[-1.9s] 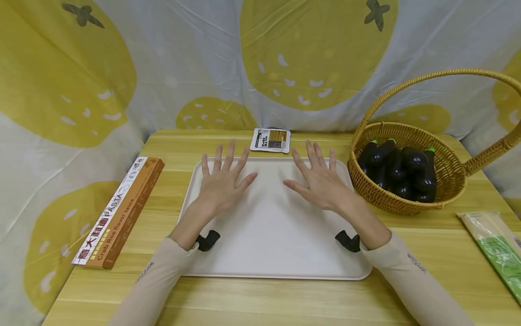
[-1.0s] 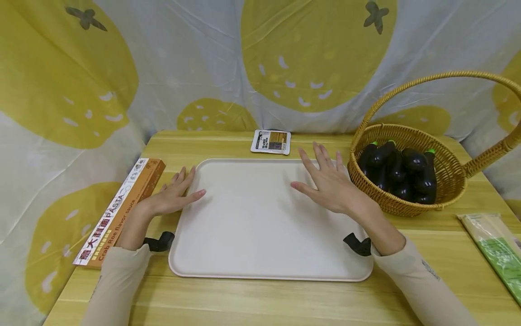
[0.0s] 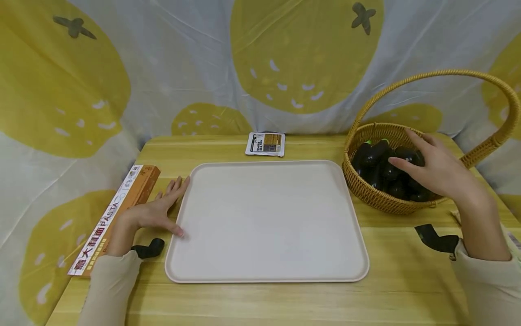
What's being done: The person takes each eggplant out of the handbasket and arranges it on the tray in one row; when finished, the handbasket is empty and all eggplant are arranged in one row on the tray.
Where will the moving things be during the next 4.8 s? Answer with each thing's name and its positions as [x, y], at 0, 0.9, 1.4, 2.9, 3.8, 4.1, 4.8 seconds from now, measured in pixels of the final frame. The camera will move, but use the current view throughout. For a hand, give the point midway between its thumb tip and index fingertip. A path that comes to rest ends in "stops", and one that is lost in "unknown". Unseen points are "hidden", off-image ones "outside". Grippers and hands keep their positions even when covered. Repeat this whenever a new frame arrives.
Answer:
dark purple eggplant: [405, 158] [405, 157] [403, 152] [409, 165] [263, 183] [228, 184] [207, 195]
right hand: [395, 142] [395, 151] [396, 149] [417, 164] [261, 188] [226, 189] [204, 202]

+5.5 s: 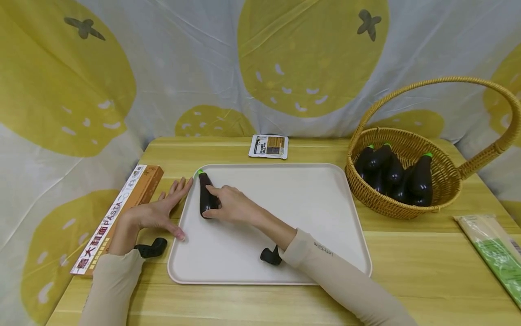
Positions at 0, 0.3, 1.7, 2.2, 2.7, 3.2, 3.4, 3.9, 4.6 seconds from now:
dark purple eggplant: [208, 195] [202, 195] [195, 196] stops
right hand: [198, 200] [193, 198] [185, 195] [205, 186] [288, 170] [389, 157] [409, 156] [418, 157] [417, 162]

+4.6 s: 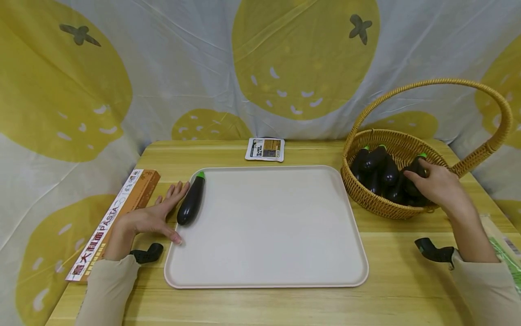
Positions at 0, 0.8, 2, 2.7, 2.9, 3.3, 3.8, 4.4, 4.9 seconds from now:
dark purple eggplant: [415, 177] [414, 176] [407, 175] [340, 186] [302, 191] [250, 193] [216, 203] [210, 200] [209, 200]
right hand: [411, 162] [411, 168] [401, 161] [329, 178] [292, 184] [239, 186] [205, 197] [200, 195] [201, 194]

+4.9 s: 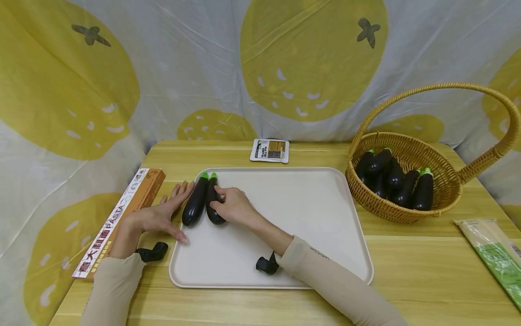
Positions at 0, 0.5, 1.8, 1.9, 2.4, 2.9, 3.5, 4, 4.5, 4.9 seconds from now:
right hand: [207, 194] [208, 194] [208, 193] [208, 193] [208, 193] [208, 193] [237, 180] [319, 165] [377, 148] [381, 145]

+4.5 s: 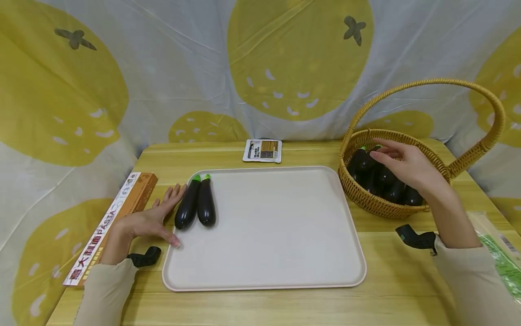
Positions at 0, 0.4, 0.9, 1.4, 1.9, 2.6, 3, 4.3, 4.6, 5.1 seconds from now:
dark purple eggplant: [370, 159] [370, 159] [371, 159] [369, 160] [368, 162] [362, 162] [364, 163] [379, 177] [358, 183] [286, 191]
right hand: [367, 146] [371, 142] [369, 145] [365, 149] [362, 154] [353, 152] [355, 152] [376, 168] [357, 173] [278, 183]

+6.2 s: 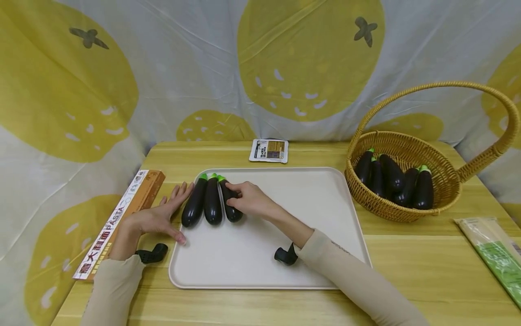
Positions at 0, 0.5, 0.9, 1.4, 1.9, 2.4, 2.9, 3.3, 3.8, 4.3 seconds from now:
right hand: [220, 193] [219, 193] [219, 192] [219, 191] [243, 180] [312, 164] [377, 154] [390, 156] [386, 158] [384, 162]

